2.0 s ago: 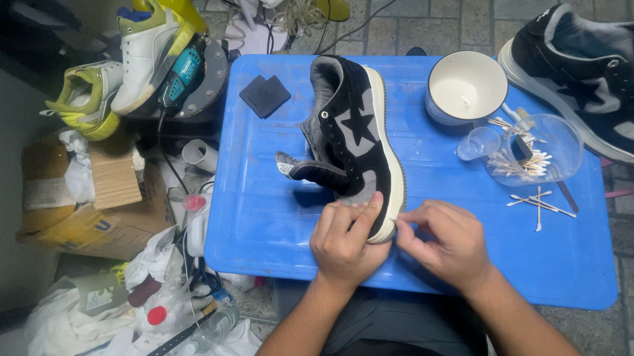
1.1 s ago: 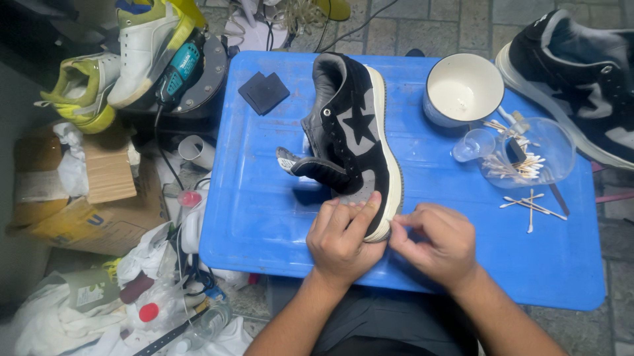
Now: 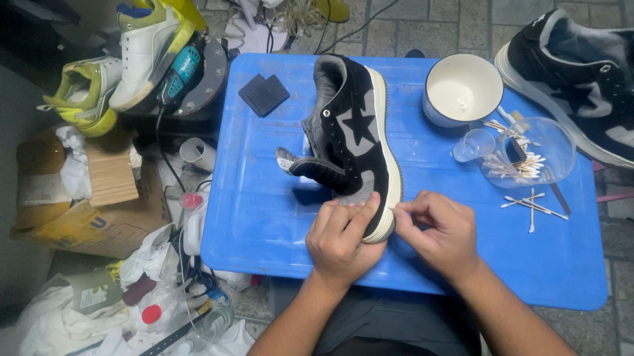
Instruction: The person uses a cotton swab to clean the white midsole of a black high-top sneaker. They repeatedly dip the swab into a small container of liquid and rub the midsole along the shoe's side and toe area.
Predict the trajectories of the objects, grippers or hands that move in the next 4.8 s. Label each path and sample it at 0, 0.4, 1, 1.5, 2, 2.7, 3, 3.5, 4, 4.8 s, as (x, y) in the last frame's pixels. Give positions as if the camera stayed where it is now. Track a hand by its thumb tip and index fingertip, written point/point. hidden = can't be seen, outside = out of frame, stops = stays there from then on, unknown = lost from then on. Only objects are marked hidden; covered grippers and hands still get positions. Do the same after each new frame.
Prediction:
black and grey star sneaker: (352, 148) (351, 148) (351, 149) (351, 151) (332, 153) (343, 148) (361, 147) (352, 150) (340, 153) (362, 142)
cotton swab: (397, 210) (390, 220) (390, 217) (388, 223) (464, 208) (545, 144) (494, 134) (478, 141) (476, 143) (480, 212)
left hand: (379, 212)/(379, 193) (377, 214)/(377, 193) (376, 216)/(378, 193) (378, 218)/(377, 195) (379, 229)/(361, 183) (370, 245)/(361, 233) (395, 241)/(389, 224) (389, 240)/(378, 227) (380, 240)/(365, 231) (395, 233)/(415, 189)
right hand: (398, 210)/(406, 211) (391, 221)/(401, 221) (392, 216)/(402, 220) (392, 224)/(401, 225) (470, 214)/(459, 207) (547, 153)/(548, 155) (492, 142)/(500, 136) (479, 146)/(488, 139) (477, 146)/(485, 147) (484, 217)/(490, 209)

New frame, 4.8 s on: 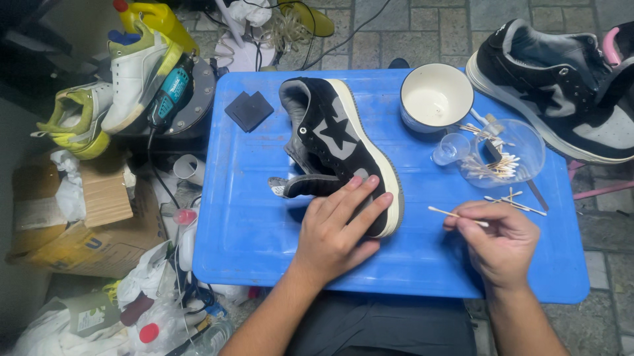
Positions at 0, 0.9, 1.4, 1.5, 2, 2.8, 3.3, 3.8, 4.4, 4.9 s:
black and grey star sneaker: (339, 154) (361, 134) (363, 133) (362, 133) (362, 133) (360, 134) (331, 163) (323, 164) (335, 160) (335, 160)
cotton swab: (458, 217) (438, 215) (426, 212) (426, 207) (422, 209) (424, 206) (406, 210) (382, 211) (382, 217) (382, 207)
left hand: (376, 241)/(390, 197) (408, 206)/(398, 158) (411, 211)/(401, 162) (410, 209)/(400, 162) (410, 211)/(399, 163) (409, 213)/(397, 164) (367, 244)/(350, 214) (372, 226)/(329, 181) (380, 222)/(349, 176) (380, 221)/(350, 178)
right hand: (462, 222)/(467, 213) (436, 225)/(442, 213) (424, 213)/(429, 206) (426, 209)/(432, 203) (422, 212)/(429, 206) (425, 210)/(428, 205) (410, 217)/(409, 212) (391, 217)/(390, 209) (386, 218)/(390, 213) (387, 210)/(394, 207)

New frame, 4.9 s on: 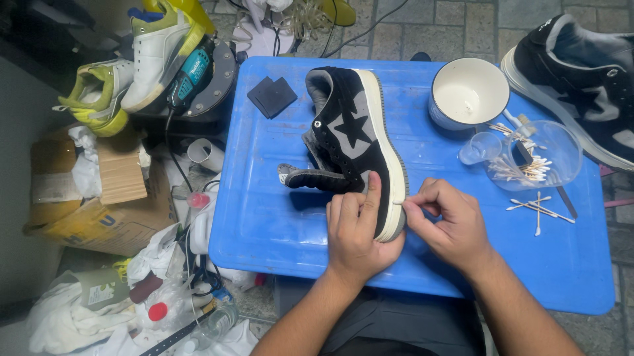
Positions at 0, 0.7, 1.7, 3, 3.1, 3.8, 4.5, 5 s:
black and grey star sneaker: (357, 152) (356, 151) (354, 153) (371, 145) (373, 145) (365, 202) (329, 171) (336, 170)
cotton swab: (402, 203) (401, 203) (398, 206) (454, 206) (466, 202) (467, 202) (466, 207) (496, 168)
left hand: (400, 218)/(373, 171) (399, 217)/(372, 170) (397, 219)/(369, 171) (389, 245)/(400, 207) (359, 225)/(364, 211) (341, 208)/(324, 175) (317, 160)/(287, 126) (359, 213)/(332, 151)
right hand: (408, 207)/(415, 204) (406, 207)/(414, 205) (399, 210)/(411, 209) (401, 229)/(436, 216) (417, 225)/(449, 216) (451, 225)/(460, 220) (475, 217)/(470, 213) (512, 172)/(517, 162)

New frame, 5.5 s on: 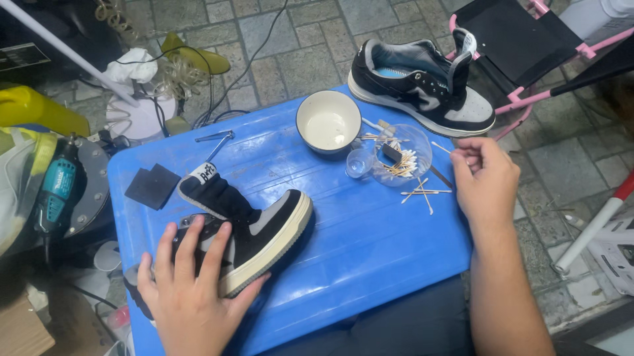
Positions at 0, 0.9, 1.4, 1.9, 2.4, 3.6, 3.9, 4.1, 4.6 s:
black and grey star sneaker: (228, 242) (234, 244) (231, 246) (228, 253) (230, 253) (235, 250) (232, 253) (230, 254) (229, 258)
cotton swab: (445, 149) (425, 158) (418, 173) stops
cotton swab: (414, 191) (414, 191) (391, 199) (391, 211) (385, 222) hidden hidden (349, 165) (334, 219)
left hand: (264, 277)/(227, 227) (271, 277)/(246, 227) (279, 271)/(246, 224) (273, 274)/(248, 222) (275, 276)/(249, 225) (284, 266)/(253, 225) (300, 260)/(255, 232) (302, 257)/(253, 233) (304, 251)/(280, 226)
right hand: (457, 155)/(462, 144) (424, 167)/(429, 154) (397, 203)/(394, 195) (390, 212)/(389, 209) (385, 225)/(386, 220) (351, 163)/(348, 148) (350, 164)/(347, 149) (355, 169)/(353, 155) (338, 230)/(332, 222)

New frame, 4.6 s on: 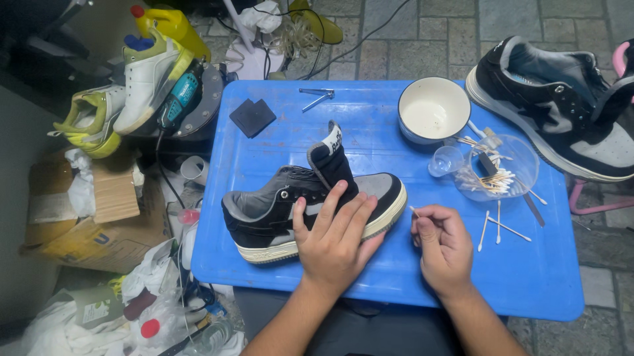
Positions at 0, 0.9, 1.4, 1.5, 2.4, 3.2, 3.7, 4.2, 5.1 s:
cotton swab: (416, 213) (406, 227) (406, 225) (397, 227) (402, 224) (401, 225) (402, 224) (403, 224) (405, 219)
right hand: (420, 223)/(416, 214) (400, 226)/(402, 219) (398, 223)/(399, 215) (396, 225)/(397, 217) (393, 225)/(396, 215) (393, 224)/(396, 216) (395, 224)/(396, 216) (397, 223)/(398, 215) (397, 216)/(399, 208)

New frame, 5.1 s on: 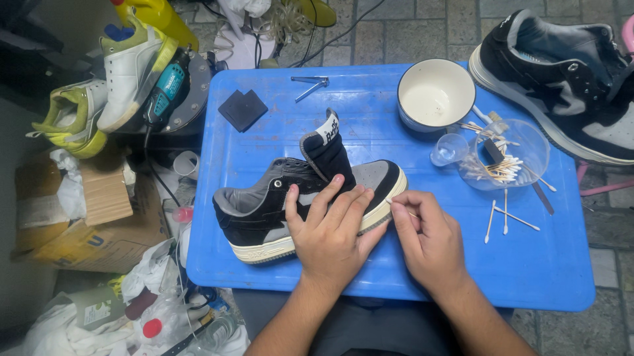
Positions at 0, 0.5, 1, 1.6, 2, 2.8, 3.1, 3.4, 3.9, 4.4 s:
cotton swab: (404, 210) (392, 218) (392, 217) (386, 216) (390, 205) (386, 210) (384, 215) (385, 212) (391, 210) (398, 205)

